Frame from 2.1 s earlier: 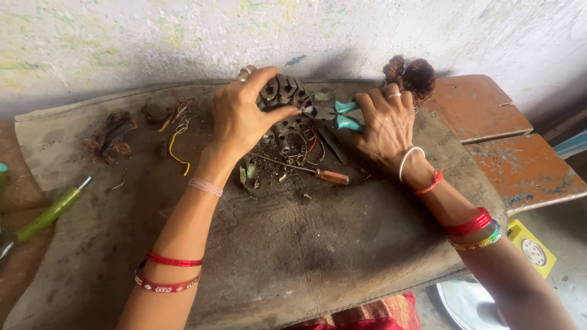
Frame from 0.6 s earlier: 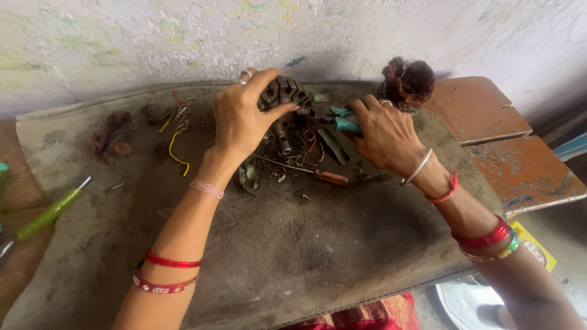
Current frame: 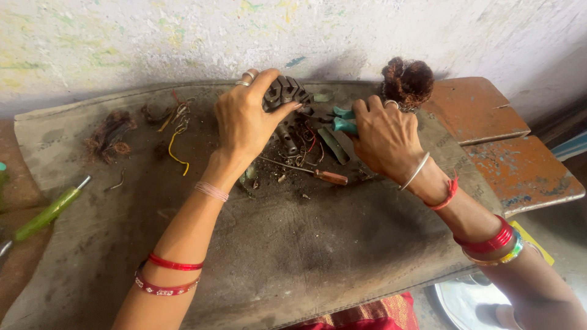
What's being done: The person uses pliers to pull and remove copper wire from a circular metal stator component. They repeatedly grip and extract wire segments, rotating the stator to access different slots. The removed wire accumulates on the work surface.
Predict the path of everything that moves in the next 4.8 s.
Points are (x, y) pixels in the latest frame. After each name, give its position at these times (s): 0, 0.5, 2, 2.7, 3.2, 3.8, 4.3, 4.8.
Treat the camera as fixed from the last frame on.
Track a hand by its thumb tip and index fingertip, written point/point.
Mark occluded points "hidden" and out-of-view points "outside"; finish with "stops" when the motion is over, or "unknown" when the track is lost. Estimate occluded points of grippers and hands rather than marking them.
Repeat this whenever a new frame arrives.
round slotted metal stator: (280, 108) (282, 110) (278, 111) (275, 109) (275, 107) (277, 106) (269, 104) (269, 101)
teal-handled pliers: (342, 120) (344, 120) (397, 111) (338, 116) (336, 116) (337, 116) (334, 110) (337, 104)
left hand: (297, 103)/(279, 76) (299, 105)/(281, 79) (290, 103)/(276, 75) (288, 98)/(270, 70) (290, 96)/(266, 72) (290, 93)/(269, 69) (277, 98)/(265, 69) (278, 92)/(265, 66)
right hand: (358, 132)/(367, 115) (361, 122)/(371, 118) (388, 124)/(389, 138) (350, 132)/(351, 103) (342, 130)/(355, 113) (338, 123)/(354, 116) (349, 101)/(350, 93) (331, 107)/(349, 89)

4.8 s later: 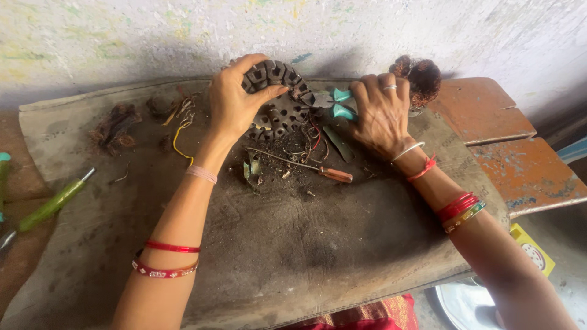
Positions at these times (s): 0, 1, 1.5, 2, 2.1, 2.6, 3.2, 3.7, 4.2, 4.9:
teal-handled pliers: (341, 104) (338, 106) (339, 103) (338, 102) (338, 102) (335, 104) (334, 106) (342, 110) (346, 124) (470, 49)
left hand: (283, 90)/(271, 64) (284, 86)/(275, 78) (285, 88)/(277, 75) (287, 89)/(278, 73) (287, 88)/(279, 73) (289, 87)/(279, 76) (290, 88)/(279, 77) (292, 94)/(285, 79) (293, 100)/(286, 77) (282, 87)/(274, 69)
right hand: (335, 107)/(354, 88) (343, 118)/(356, 92) (362, 124)/(361, 90) (359, 123)/(362, 89) (355, 121)/(362, 89) (360, 121)/(361, 95) (333, 105)/(359, 109) (355, 114)/(358, 109) (349, 138)/(346, 136) (462, 59)/(480, 64)

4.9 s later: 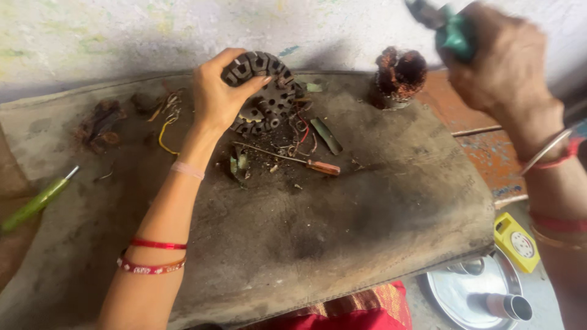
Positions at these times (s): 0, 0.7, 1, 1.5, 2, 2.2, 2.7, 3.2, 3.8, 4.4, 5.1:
round slotted metal stator: (259, 93) (250, 91) (247, 92) (250, 91) (256, 92) (258, 93) (253, 92) (256, 93) (256, 90) (257, 90) (253, 96)
teal-handled pliers: (452, 33) (319, 80) (325, 88) (316, 99) (318, 96) (329, 87) (320, 91) (318, 90) (317, 83) (313, 88) (318, 89)
left hand: (265, 78)/(256, 59) (272, 81)/(244, 55) (266, 67)/(227, 57) (265, 67)/(232, 54) (268, 71)/(250, 53) (269, 75)/(252, 53) (264, 75)/(247, 48) (265, 76)/(249, 50) (269, 68)/(254, 50) (264, 69)/(252, 53) (265, 74)/(255, 55)
right hand: (444, 43)/(463, 48) (322, 87)/(324, 73) (323, 96)/(325, 87) (318, 106)/(317, 89) (318, 106)/(319, 89) (323, 93)/(322, 87) (320, 101)/(322, 86) (330, 108)/(333, 70) (342, 101)/(338, 64) (331, 108)/(338, 71) (312, 92)/(339, 84)

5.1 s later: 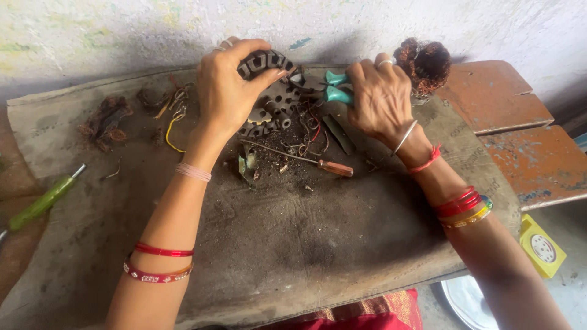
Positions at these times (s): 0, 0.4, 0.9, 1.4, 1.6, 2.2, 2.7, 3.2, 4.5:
teal-handled pliers: (335, 87) (343, 95) (339, 84) (329, 86) (326, 86) (324, 92) (328, 96) (330, 103) (359, 67)
left hand: (280, 69)/(270, 50) (288, 78)/(282, 53) (274, 62)/(262, 43) (277, 65)/(262, 43) (273, 66)/(259, 45) (275, 63)/(264, 43) (279, 68)/(268, 46) (281, 73)/(275, 49) (302, 91)/(273, 58)
right hand: (329, 90)/(358, 81) (344, 103)/(345, 98) (343, 98)/(351, 72) (330, 105)/(348, 65) (337, 109)/(349, 68) (318, 106)/(353, 91) (326, 105)/(344, 95) (333, 111)/(324, 101) (355, 71)/(341, 88)

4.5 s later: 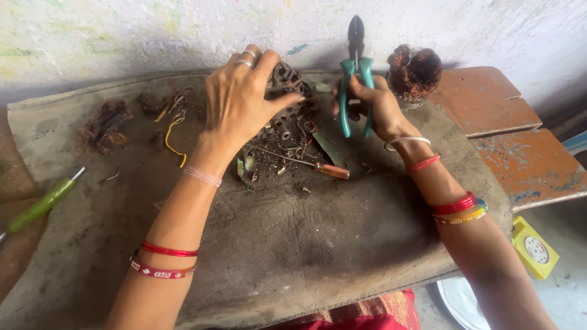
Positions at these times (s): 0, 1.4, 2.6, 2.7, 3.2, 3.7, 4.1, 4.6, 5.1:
teal-handled pliers: (356, 73) (328, 92) (334, 106) (337, 109) (338, 97) (335, 94) (340, 95) (340, 91) (338, 90)
left hand: (301, 96)/(273, 64) (283, 65)/(266, 66) (291, 81)/(281, 62) (294, 83)/(283, 64) (292, 83)/(282, 60) (291, 85)/(280, 61) (287, 86)/(276, 63) (284, 80)/(284, 65) (283, 80)/(282, 63)
right hand: (352, 78)/(338, 94) (340, 109)/(352, 75) (333, 127)/(333, 125) (340, 126)/(341, 128) (349, 95)/(351, 91) (344, 93)/(355, 85) (353, 107)/(351, 79) (350, 103)/(354, 73) (357, 95)/(369, 83)

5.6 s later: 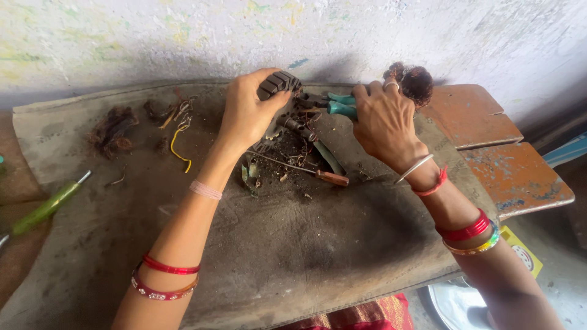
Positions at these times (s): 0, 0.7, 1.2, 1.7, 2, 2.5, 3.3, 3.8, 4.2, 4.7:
round slotted metal stator: (275, 104) (276, 105) (280, 109) (282, 111) (283, 111) (280, 108) (281, 110) (280, 109) (284, 111) (288, 116)
teal-handled pliers: (338, 105) (339, 104) (346, 120) (348, 117) (344, 116) (343, 109) (345, 106) (344, 108) (348, 113) (354, 135)
left hand: (287, 93)/(286, 74) (286, 95)/(286, 77) (293, 99)/(291, 86) (297, 99)/(291, 84) (294, 94)/(290, 89) (293, 94)/(292, 88) (292, 97)/(293, 87) (293, 94)/(292, 87) (298, 100)/(295, 89) (302, 105)/(300, 91)
right hand: (354, 105)/(366, 97) (351, 99)/(365, 105) (350, 135)/(358, 143) (350, 132)/(357, 134) (354, 123)/(355, 108) (366, 116)/(359, 97) (357, 102)/(368, 93) (358, 107)/(364, 100) (358, 112)/(368, 111) (355, 141)/(355, 151)

